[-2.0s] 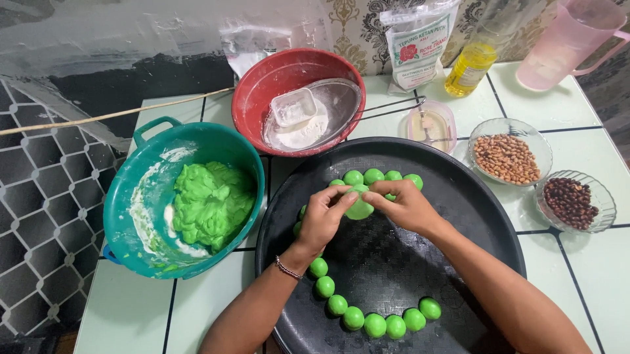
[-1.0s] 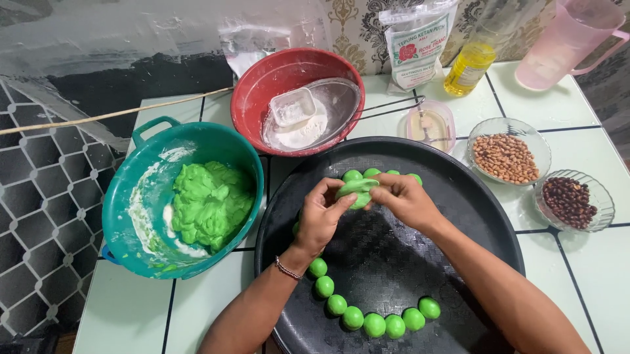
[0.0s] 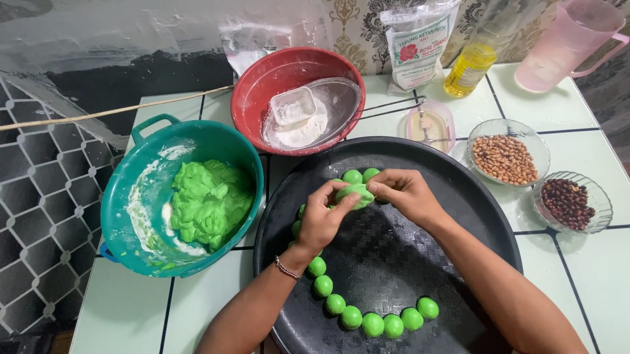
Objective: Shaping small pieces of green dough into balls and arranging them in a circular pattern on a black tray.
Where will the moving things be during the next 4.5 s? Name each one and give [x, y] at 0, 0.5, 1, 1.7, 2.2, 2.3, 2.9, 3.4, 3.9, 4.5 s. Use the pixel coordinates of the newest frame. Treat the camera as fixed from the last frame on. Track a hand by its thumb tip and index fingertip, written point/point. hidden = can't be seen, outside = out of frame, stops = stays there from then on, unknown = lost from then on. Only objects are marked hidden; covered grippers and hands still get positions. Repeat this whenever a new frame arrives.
left hand: [359, 195]/[354, 189] [349, 188]/[350, 181] [350, 190]/[352, 186] [350, 189]/[350, 185] [360, 193]/[360, 187] [358, 195]/[356, 188] [351, 191]/[351, 187] [342, 186]/[346, 190] [357, 195]/[357, 190] [357, 195]/[355, 190]
right hand: [369, 186]/[363, 184] [362, 196]/[356, 189] [367, 189]/[359, 184] [362, 199]/[358, 180] [365, 194]/[356, 187] [366, 190]/[353, 186] [364, 196]/[357, 186] [363, 204]/[357, 184] [364, 198]/[359, 185] [366, 190]/[356, 183]

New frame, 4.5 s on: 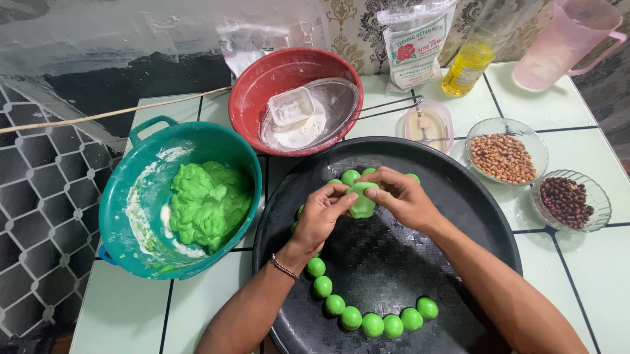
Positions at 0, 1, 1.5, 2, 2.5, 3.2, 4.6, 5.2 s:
left hand: [356, 195]/[354, 190] [361, 197]/[356, 186] [357, 199]/[354, 191] [353, 195]/[346, 187] [354, 190]/[355, 186] [352, 193]/[349, 186] [353, 188]/[352, 176] [352, 193]/[345, 171]
right hand: [364, 190]/[355, 183] [366, 203]/[359, 177] [367, 192]/[357, 175] [360, 212]/[356, 171] [364, 206]/[357, 181] [365, 195]/[364, 159] [362, 198]/[358, 192] [369, 189]/[357, 180]

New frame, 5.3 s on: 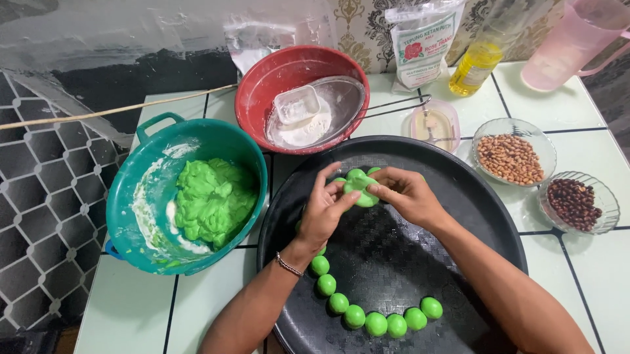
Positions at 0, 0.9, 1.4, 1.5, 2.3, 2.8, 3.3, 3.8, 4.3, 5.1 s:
small piece of green dough: [362, 191] [367, 191] [364, 200] [362, 202] [365, 197] [369, 195] [370, 201] [362, 200] [363, 205] [365, 206]
left hand: [360, 193]/[341, 162] [361, 199]/[351, 177] [362, 197]/[361, 197] [359, 193]/[360, 197] [356, 192]/[353, 178] [362, 200]/[356, 180] [366, 199]/[365, 192] [359, 193]/[358, 191] stops

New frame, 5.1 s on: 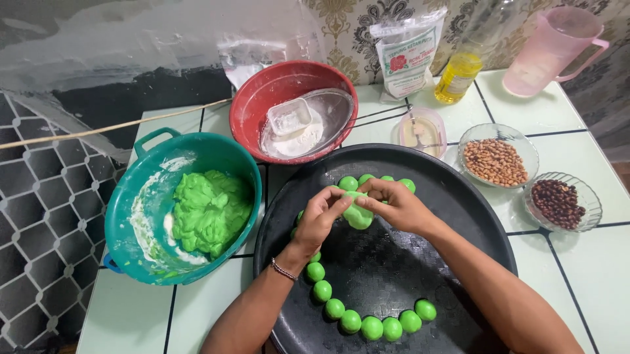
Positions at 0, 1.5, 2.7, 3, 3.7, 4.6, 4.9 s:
right hand: [361, 200]/[355, 197] [362, 201]/[354, 197] [363, 196]/[357, 189] [360, 199]/[356, 190] [369, 190]/[356, 189] [366, 196]/[356, 191] [364, 189]/[357, 184]

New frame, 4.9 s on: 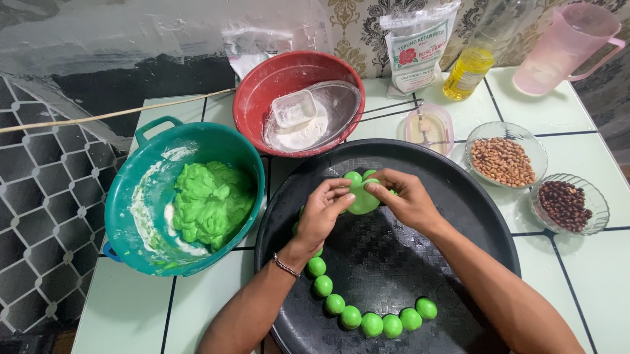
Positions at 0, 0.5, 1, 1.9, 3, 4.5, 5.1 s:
small piece of green dough: [362, 198] [356, 198] [357, 202] [361, 211] [354, 201] [359, 206] [357, 201]
left hand: [353, 196]/[350, 181] [350, 193]/[350, 190] [351, 196]/[352, 189] [365, 210]/[360, 192] [351, 190]/[355, 188] [363, 210]/[359, 199] [359, 202]/[351, 183]
right hand: [368, 186]/[361, 180] [369, 189]/[359, 181] [366, 196]/[359, 191] [363, 195]/[358, 195] [369, 183]/[354, 175] [369, 186]/[355, 179] [368, 190]/[365, 199]

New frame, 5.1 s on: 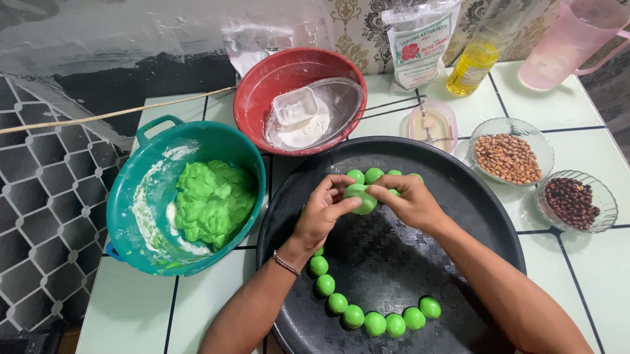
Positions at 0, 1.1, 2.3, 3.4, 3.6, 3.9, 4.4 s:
left hand: [363, 201]/[355, 181] [361, 197]/[362, 194] [360, 196]/[359, 194] [356, 190]/[361, 191] [352, 191]/[354, 190] [357, 192]/[355, 186] [347, 184]/[356, 189]
right hand: [371, 189]/[368, 197] [378, 184]/[376, 203] [370, 190]/[367, 181] [363, 193]/[363, 187] [368, 184]/[358, 187] [362, 196]/[360, 181] [363, 197]/[358, 187]

